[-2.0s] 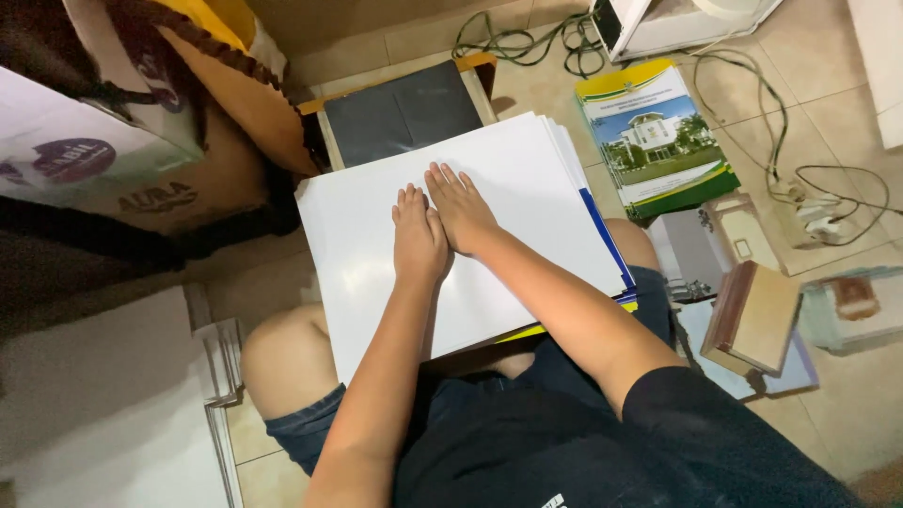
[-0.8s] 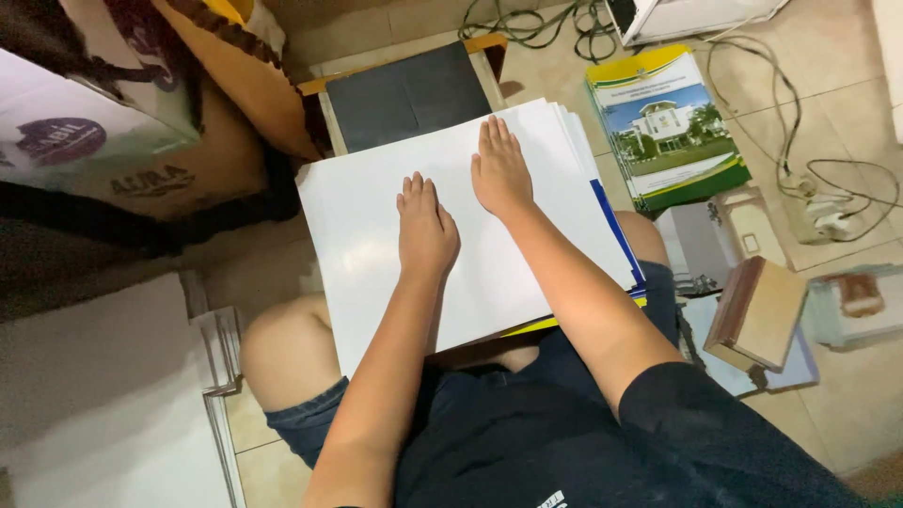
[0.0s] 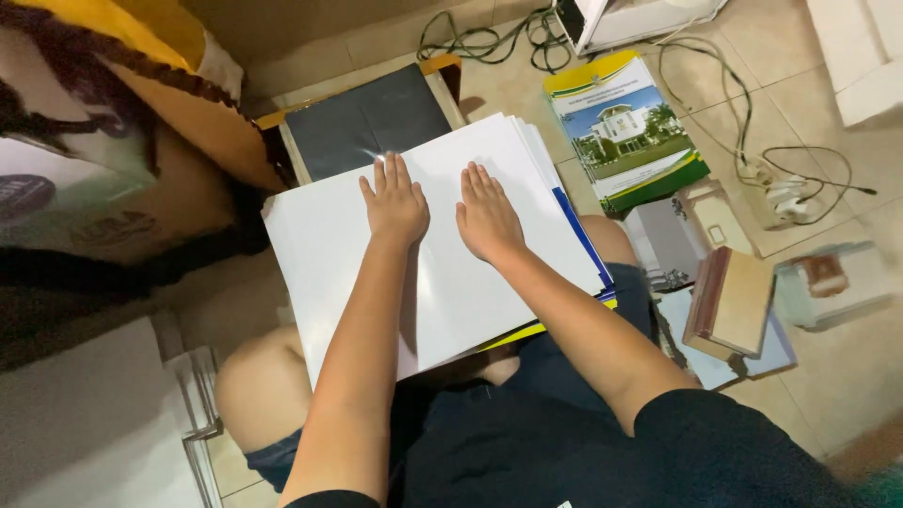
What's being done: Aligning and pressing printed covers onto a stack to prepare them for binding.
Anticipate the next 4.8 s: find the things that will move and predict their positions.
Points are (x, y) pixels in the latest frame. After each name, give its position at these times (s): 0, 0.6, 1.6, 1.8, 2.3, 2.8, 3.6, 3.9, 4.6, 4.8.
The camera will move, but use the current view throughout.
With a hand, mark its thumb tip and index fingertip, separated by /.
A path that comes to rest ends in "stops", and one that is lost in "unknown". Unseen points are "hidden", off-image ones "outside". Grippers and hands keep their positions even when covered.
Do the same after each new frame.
left hand: (412, 186)/(398, 162) (438, 249)/(423, 221) (393, 217)/(383, 184) (394, 218)/(383, 185) (392, 214)/(382, 186) stops
right hand: (460, 203)/(466, 174) (459, 203)/(464, 174) (430, 239)/(425, 205) (424, 254)/(412, 222) (405, 219)/(395, 190) (418, 256)/(412, 220) (420, 253)/(409, 218) (405, 225)/(388, 189) (412, 240)/(402, 204) (432, 206)/(434, 176)

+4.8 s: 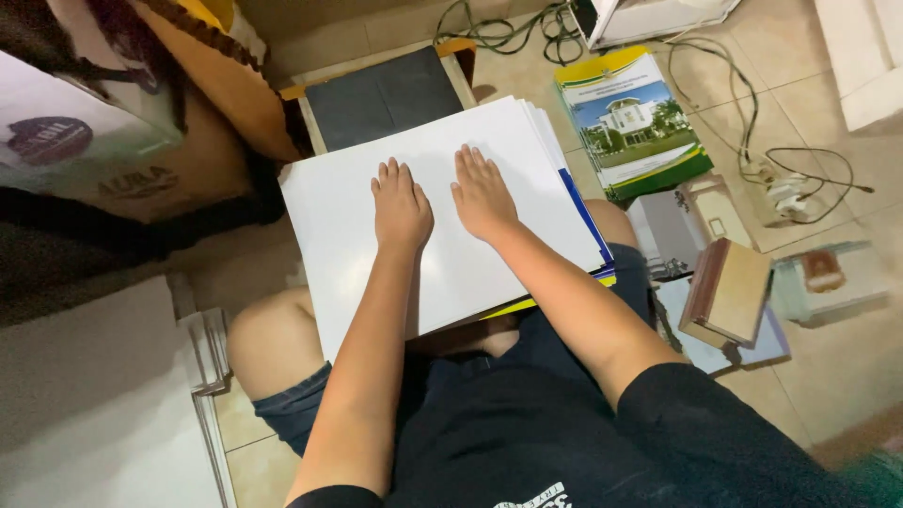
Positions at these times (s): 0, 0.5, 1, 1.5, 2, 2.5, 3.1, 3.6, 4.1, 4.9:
left hand: (417, 186)/(404, 168) (425, 156)/(413, 135) (447, 221)/(435, 195) (438, 163)/(423, 139) (429, 197)/(417, 172) (423, 205)/(409, 173) (417, 204)/(408, 174) (416, 203)/(408, 174) (417, 202)/(408, 172) (426, 195)/(415, 170)
right hand: (454, 185)/(457, 157) (466, 179)/(472, 153) (462, 181)/(468, 154) (466, 182)/(472, 155) (451, 204)/(454, 171) (430, 200)/(424, 170) (445, 228)/(436, 200) (441, 177)/(442, 149) (440, 211)/(432, 184) (469, 179)/(467, 153)

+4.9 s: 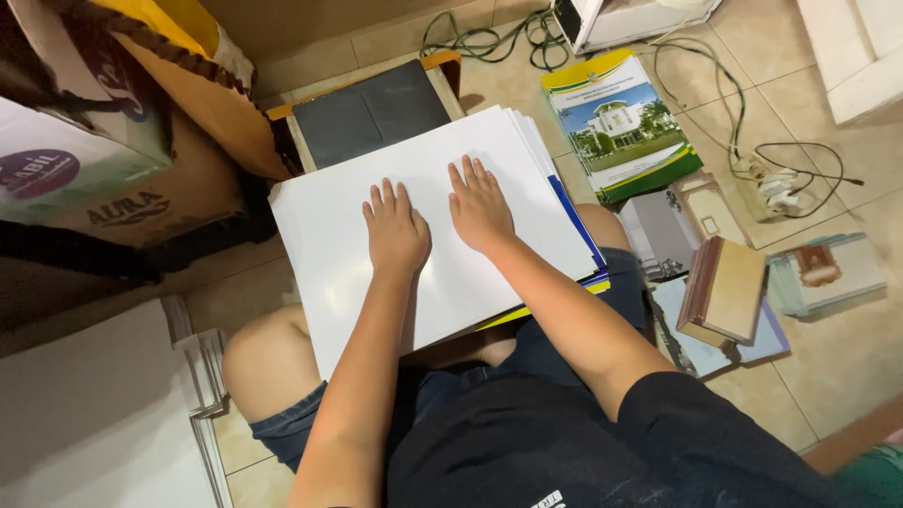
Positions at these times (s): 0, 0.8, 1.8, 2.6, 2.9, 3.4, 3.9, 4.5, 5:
left hand: (410, 213)/(397, 188) (413, 202)/(402, 177) (406, 215)/(392, 187) (397, 215)/(389, 188) (398, 214)/(390, 188) (400, 217)/(390, 191) (416, 213)/(403, 188) (418, 186)/(404, 163) (421, 224)/(407, 198)
right hand: (451, 195)/(448, 168) (451, 200)/(448, 172) (418, 214)/(409, 188) (434, 191)/(432, 164) (450, 206)/(451, 177) (417, 214)/(406, 187) (456, 195)/(458, 169) stops

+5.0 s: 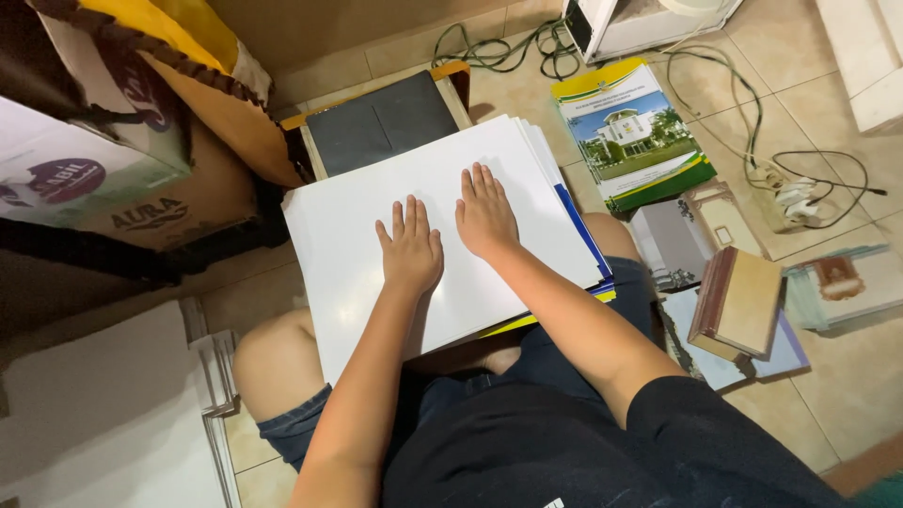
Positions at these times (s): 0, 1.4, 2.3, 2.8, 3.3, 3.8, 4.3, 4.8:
left hand: (432, 230)/(418, 205) (412, 224)/(391, 188) (400, 227)/(391, 194) (401, 225)/(391, 196) (419, 225)/(408, 201) (427, 186)/(408, 166) (473, 281)/(453, 251) (449, 188)/(424, 169)
right hand: (461, 201)/(467, 174) (431, 243)/(421, 213) (442, 293)/(436, 257) (411, 203)/(407, 174) (463, 210)/(463, 176) (463, 213)/(462, 182) (464, 211)/(462, 182) (467, 211)/(470, 180)

